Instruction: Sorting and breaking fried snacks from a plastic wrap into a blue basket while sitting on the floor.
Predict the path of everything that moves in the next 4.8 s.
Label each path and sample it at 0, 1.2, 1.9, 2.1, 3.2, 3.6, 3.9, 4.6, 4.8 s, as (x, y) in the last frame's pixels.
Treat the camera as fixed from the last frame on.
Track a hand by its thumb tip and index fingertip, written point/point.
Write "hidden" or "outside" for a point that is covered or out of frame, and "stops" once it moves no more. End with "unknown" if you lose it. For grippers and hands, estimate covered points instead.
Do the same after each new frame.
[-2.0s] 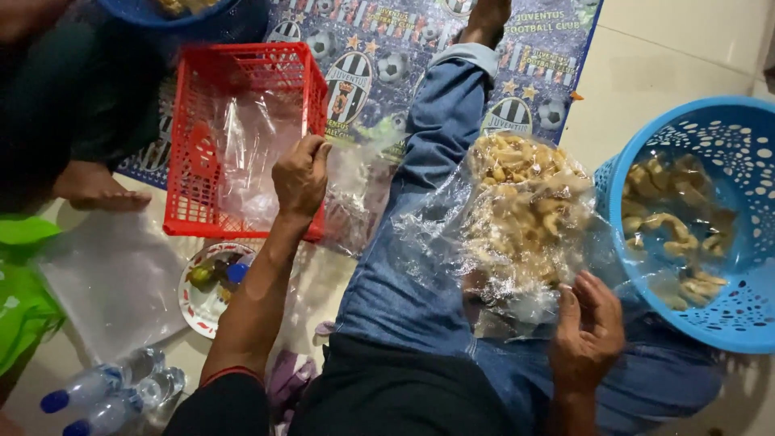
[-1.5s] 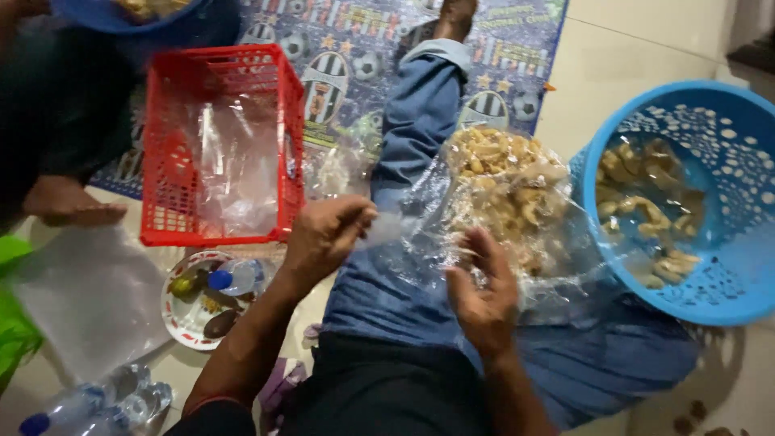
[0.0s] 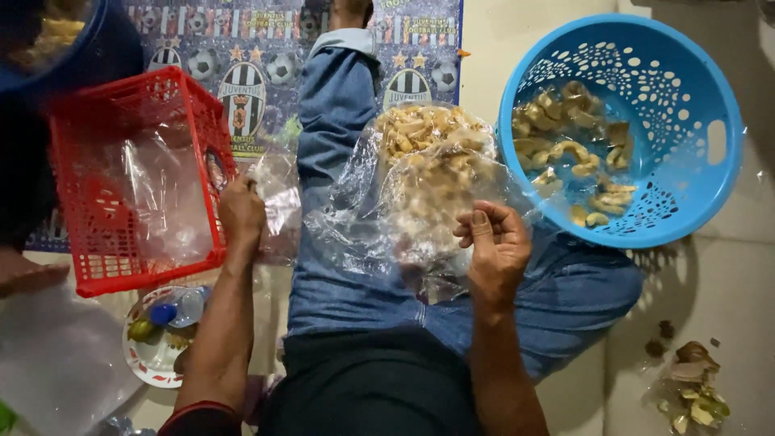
small clear plastic pouch: (446, 218) (420, 229) (439, 249) (428, 245) (428, 256) (437, 257) (438, 274) (441, 276) (442, 283)
left hand: (253, 188)/(259, 188) (397, 214)/(389, 182) (426, 256)/(429, 240) (411, 237)/(415, 237) (418, 251)/(422, 223) (425, 258)/(429, 227) (443, 261)/(455, 246) (441, 255)/(447, 251) (439, 262)/(439, 261)
right hand: (478, 209)/(478, 207) (407, 253)/(409, 244) (455, 238)/(462, 230) (442, 241)/(450, 240) (437, 241)/(435, 244) (455, 233)/(448, 246) (443, 242)/(438, 262) (445, 250)/(445, 259) (447, 251)/(442, 264)

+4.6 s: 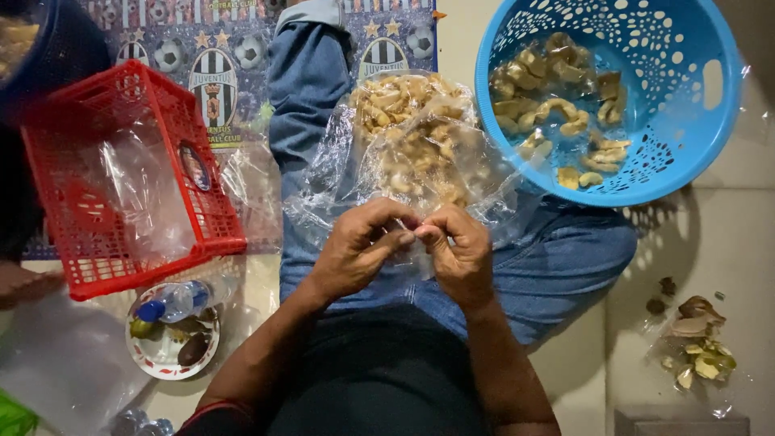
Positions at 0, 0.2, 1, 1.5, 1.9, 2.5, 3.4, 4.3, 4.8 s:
small clear plastic pouch: (414, 252) (417, 259) (404, 289) (417, 281) (420, 304) (373, 248) (371, 237) (375, 231) (417, 244)
left hand: (411, 230)/(418, 226) (411, 238)/(411, 237) (410, 230)/(412, 228) (401, 240)/(403, 251) (397, 264)/(403, 266) (360, 250)/(374, 248) (376, 247)/(362, 239) (368, 227)/(371, 228) (406, 246)/(420, 245)
right hand: (417, 225)/(420, 235) (418, 226)/(418, 240) (422, 274)/(425, 246) (406, 292)/(420, 280) (412, 287)/(415, 275) (459, 200)/(460, 196) (475, 133)/(474, 130) (455, 198)/(463, 176) (460, 255)/(472, 226)

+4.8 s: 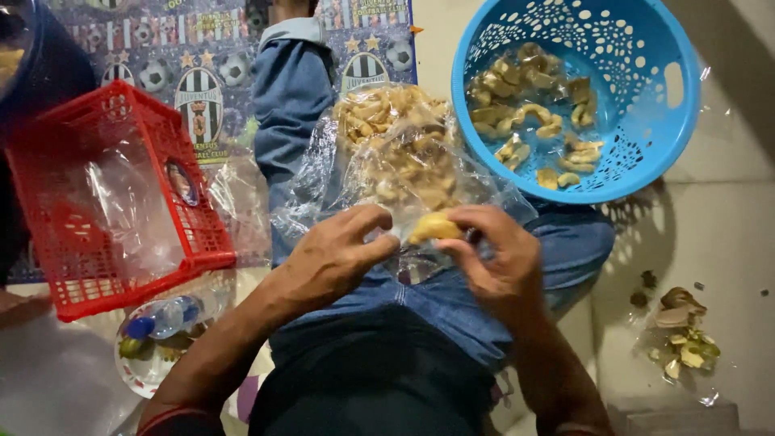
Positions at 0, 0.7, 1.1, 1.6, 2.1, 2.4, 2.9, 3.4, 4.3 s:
small clear plastic pouch: (397, 242) (392, 252) (395, 247) (387, 239) (402, 219) (391, 221) (385, 216) (377, 238) (345, 234)
short fried snack piece: (434, 228) (395, 224) (379, 255) (372, 243) (379, 215) (369, 211) (365, 209) (352, 234) (322, 232)
left hand: (387, 244)/(400, 243) (393, 243)/(407, 252) (395, 231)/(402, 235) (395, 213)/(401, 163) (367, 213)/(367, 195) (359, 206)/(361, 185) (350, 200)/(350, 191) (351, 221)/(355, 211) (309, 210)/(315, 204)
right hand: (439, 250)/(449, 221) (402, 264)/(396, 232) (400, 275)/(400, 257) (394, 260)/(392, 258) (406, 239)/(404, 221) (409, 249)/(396, 225) (399, 257)/(397, 211) (388, 253)/(371, 223) (441, 215)/(433, 199)

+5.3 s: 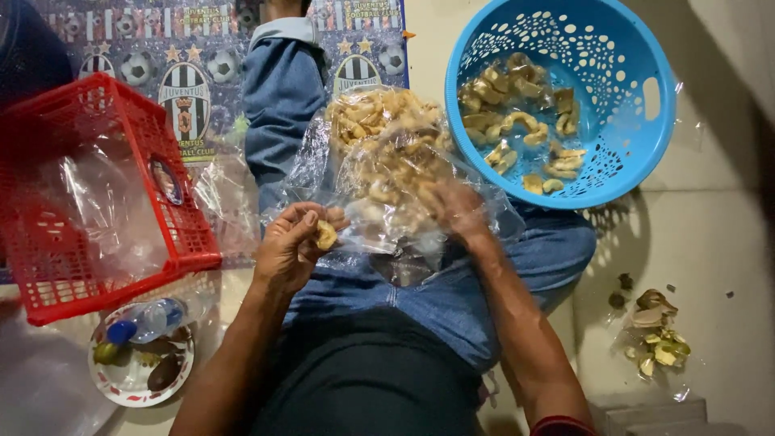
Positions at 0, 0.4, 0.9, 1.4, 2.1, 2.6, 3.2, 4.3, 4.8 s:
small clear plastic pouch: (345, 233) (352, 234) (354, 230) (357, 231) (368, 238) (373, 238) (387, 231) (368, 235) (354, 233)
short fried snack piece: (325, 235) (331, 236) (335, 231) (333, 230) (345, 237) (348, 234) (359, 234) (366, 242) (340, 238)
curved fried snack piece: hidden (442, 190) (472, 251) (433, 239) (394, 236) (379, 231) (388, 216) (348, 221) (337, 222)
left hand: (314, 211)/(319, 209) (321, 214)/(326, 211) (326, 210)/(332, 209) (318, 207)/(327, 203) (340, 219)/(340, 203) (339, 217)/(340, 202) (354, 221)/(350, 204) (360, 234)/(354, 206) (325, 205)/(335, 204)
right hand: (424, 197)/(426, 183) (441, 193)/(443, 182) (493, 269)/(484, 247) (451, 257)/(443, 238) (417, 250)/(422, 230) (409, 248)/(407, 234) (418, 236)/(425, 235) (380, 254)/(378, 235) (445, 245)/(445, 250)

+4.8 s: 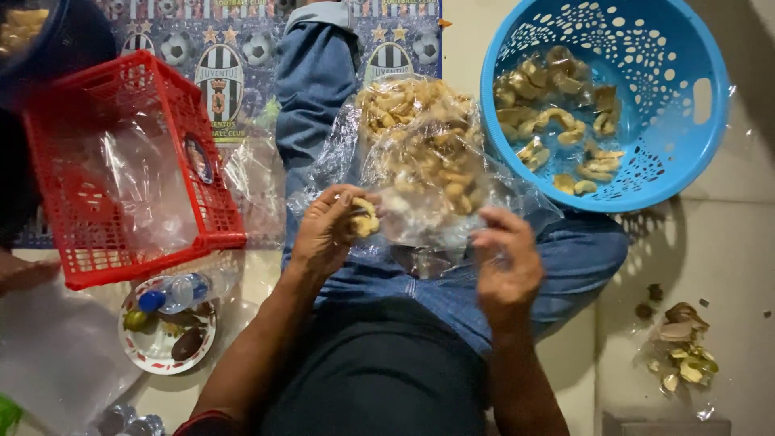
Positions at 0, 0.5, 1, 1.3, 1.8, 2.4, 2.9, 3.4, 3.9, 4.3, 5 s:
small clear plastic pouch: (378, 220) (360, 216) (362, 218) (379, 218) (383, 219) (394, 224) (388, 223) (389, 222) (393, 226) (406, 229) (412, 230)
short fried snack piece: (364, 225) (344, 222) (348, 224) (363, 224) (366, 226) (383, 233) (377, 230) (380, 230) (385, 233) (394, 240) (409, 243)
curved fried snack piece: (362, 208) (343, 202) (348, 206) (366, 205) (367, 209) (371, 212) (362, 207) (364, 209) (367, 215) (383, 228) (395, 243)
flat yellow fried snack piece: hidden hidden (489, 214) (503, 246) (476, 233) (418, 218) (401, 214) (401, 217) (405, 221) (423, 224) (425, 218)
left hand: (351, 191)/(360, 190) (325, 188)/(337, 186) (331, 190)/(342, 189) (351, 187)/(363, 186) (351, 195)/(363, 190) (373, 214)/(374, 193) (373, 216)/(370, 191) (378, 219)/(373, 191) (379, 224)/(375, 196) (371, 214)/(380, 192) (416, 206)/(419, 204)
right hand: (472, 238)/(471, 244) (460, 221)/(464, 193) (486, 217)/(493, 211) (521, 261)/(526, 237) (496, 243)/(516, 228) (427, 234)/(448, 231) (414, 235)/(428, 234) (415, 243)/(419, 244) (424, 236)/(422, 236) (447, 223)/(439, 219) (433, 204)/(434, 202)

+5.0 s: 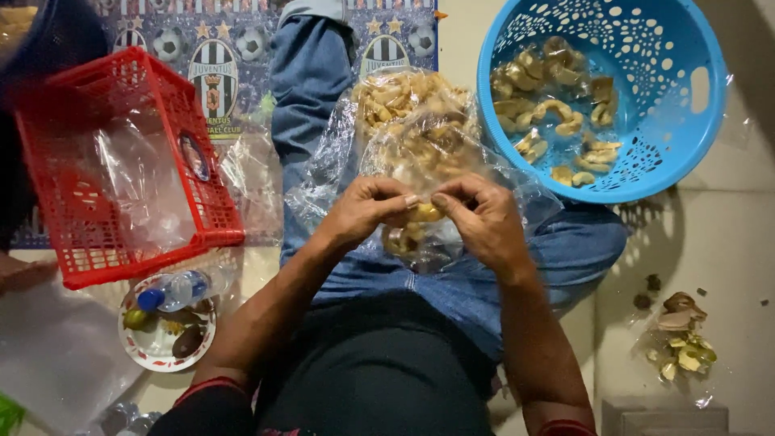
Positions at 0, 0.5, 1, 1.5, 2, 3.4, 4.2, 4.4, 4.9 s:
small clear plastic pouch: (412, 224) (412, 228) (526, 136) (652, 97) (605, 106) (603, 133) stops
short fried snack piece: (409, 237) (407, 240) (497, 155) hidden hidden hidden hidden hidden hidden
curved fried snack piece: (395, 237) (391, 239) (478, 137) (649, 78) (604, 87) hidden hidden hidden hidden
flat yellow fried snack piece: (425, 212) (425, 217) (537, 134) (657, 112) (602, 115) hidden hidden hidden hidden
small clear plastic pouch: hidden hidden hidden hidden hidden (327, 196) (398, 230) (404, 230) (412, 237)
left hand: (416, 200)/(419, 198) (416, 200)/(416, 202) (325, 160)/(327, 157) (317, 185)/(311, 179) (311, 191)/(310, 186) (289, 187)/(302, 163) (377, 236)/(379, 204) (379, 242)/(386, 218) (387, 247)/(395, 218)
right hand: (433, 198)/(434, 196) (433, 202)/(431, 203) (571, 144)/(566, 146) (649, 129)/(658, 128) (634, 89)/(634, 104) (460, 229)/(447, 207) (413, 219)/(425, 207) (419, 217)/(438, 196) (426, 233)/(435, 227)

